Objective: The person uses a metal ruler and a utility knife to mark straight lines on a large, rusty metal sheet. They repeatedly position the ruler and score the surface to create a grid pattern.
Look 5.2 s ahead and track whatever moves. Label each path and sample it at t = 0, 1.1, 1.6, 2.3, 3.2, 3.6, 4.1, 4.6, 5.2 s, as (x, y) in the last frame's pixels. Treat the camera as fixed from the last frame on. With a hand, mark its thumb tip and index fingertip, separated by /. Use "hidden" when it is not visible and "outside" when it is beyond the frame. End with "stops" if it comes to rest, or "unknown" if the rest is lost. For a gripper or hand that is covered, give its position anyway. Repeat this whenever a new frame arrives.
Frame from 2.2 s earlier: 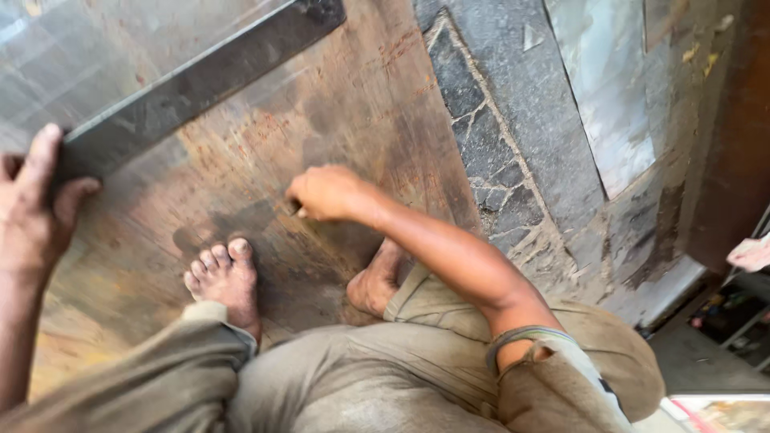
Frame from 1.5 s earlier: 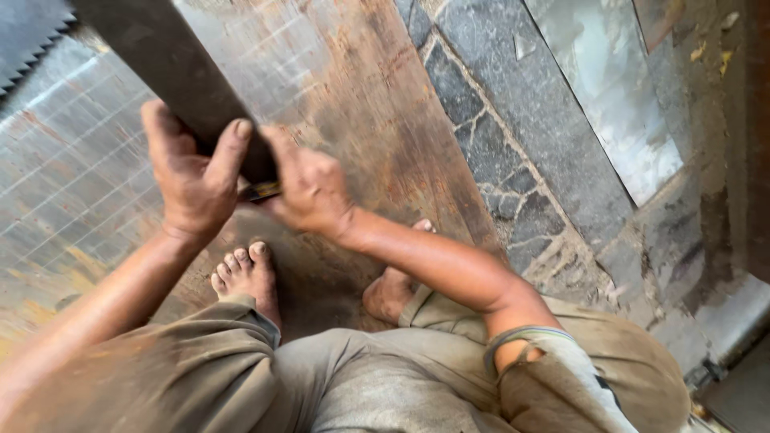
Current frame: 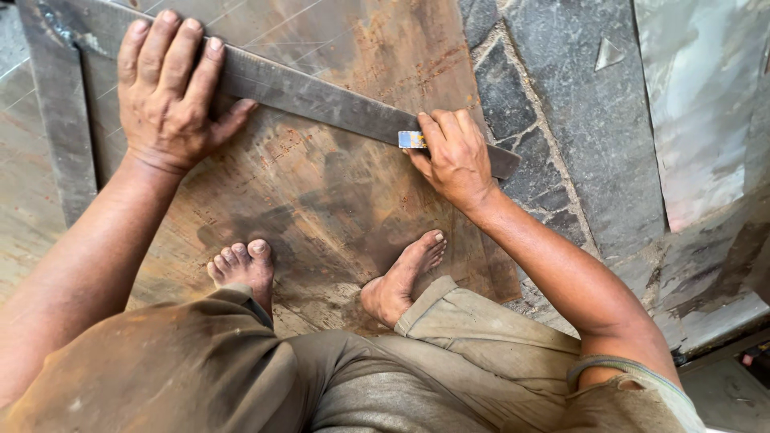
L-shaped steel ruler: (271, 84) (237, 76) (259, 85) (254, 103) (250, 100) (250, 97) stops
yellow and black utility knife: (416, 140) (257, 61) (397, 110) (374, 137) (372, 137) (373, 139) (374, 139) (332, 94) (403, 148)
left hand: (242, 107)/(212, 51) (239, 105)/(210, 56) (235, 109)/(207, 61) (233, 119)/(208, 74) (230, 117)/(208, 64) (231, 113)/(207, 66) (230, 116)/(207, 62) stops
right hand: (410, 153)/(419, 115) (282, 68)/(286, 60) (393, 130)/(396, 100) (369, 160)/(383, 120) (368, 163)/(384, 130) (367, 163)/(382, 129) (367, 163)/(382, 127) (339, 109)/(343, 91) (411, 153)/(401, 140)

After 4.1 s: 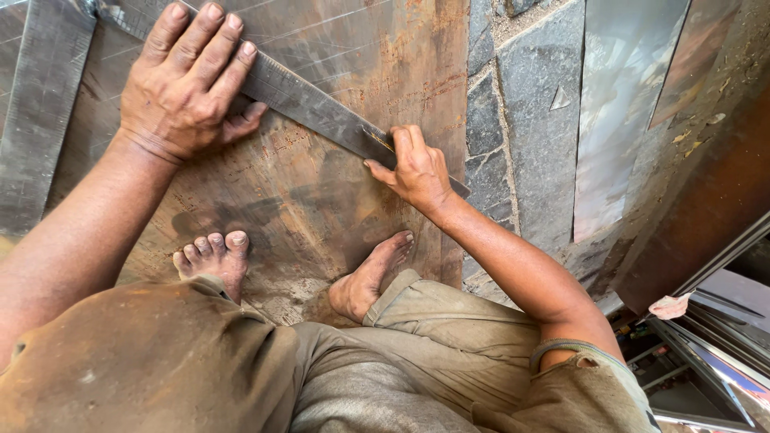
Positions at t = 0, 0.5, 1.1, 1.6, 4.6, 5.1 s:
L-shaped steel ruler: (269, 83) (269, 83) (271, 83) (265, 135) (225, 174) (92, 184)
yellow and black utility knife: (381, 142) (361, 96) (411, 154) (360, 164) hidden (150, 219)
left hand: (253, 100)/(247, 43) (257, 106)/(246, 45) (255, 99)/(242, 40) (251, 159)/(242, 97) outside outside
right hand: (370, 163)/(391, 132) (366, 111)/(371, 96) (417, 159)/(410, 147) (353, 191)/(373, 150) (259, 250)/(311, 237) (127, 226)/(173, 221)

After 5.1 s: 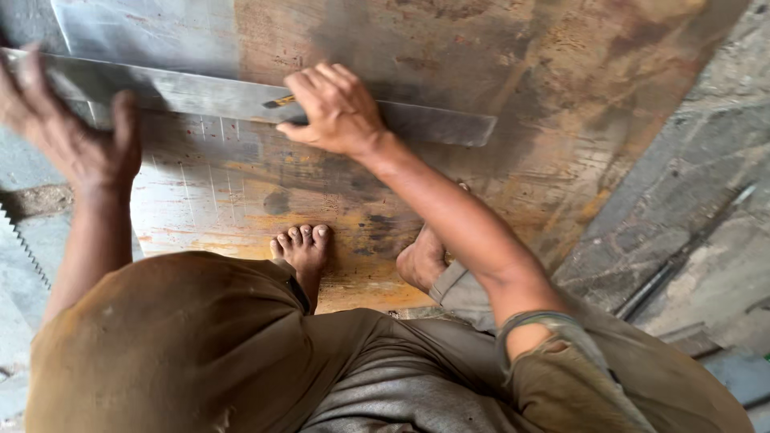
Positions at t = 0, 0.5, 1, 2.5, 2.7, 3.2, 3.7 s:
L-shaped steel ruler: (223, 99) (193, 95) (195, 56) (201, 48) (217, 57) (191, 46) (159, 39)
yellow and black utility knife: (285, 101) (322, 108) (329, 84) (322, 72) stops
left hand: (122, 100)/(36, 67) (155, 105)/(64, 43) (142, 60)/(49, 0) (133, 94)/(72, 43) (126, 96)/(121, 88) (138, 66)/(78, 27) (125, 50)/outside
right hand: (281, 119)/(299, 89) (324, 139)/(326, 82) (320, 108)/(325, 55) (319, 90)/(320, 36) (316, 88)/(319, 34) (316, 90)/(317, 35) (311, 89)/(314, 41)

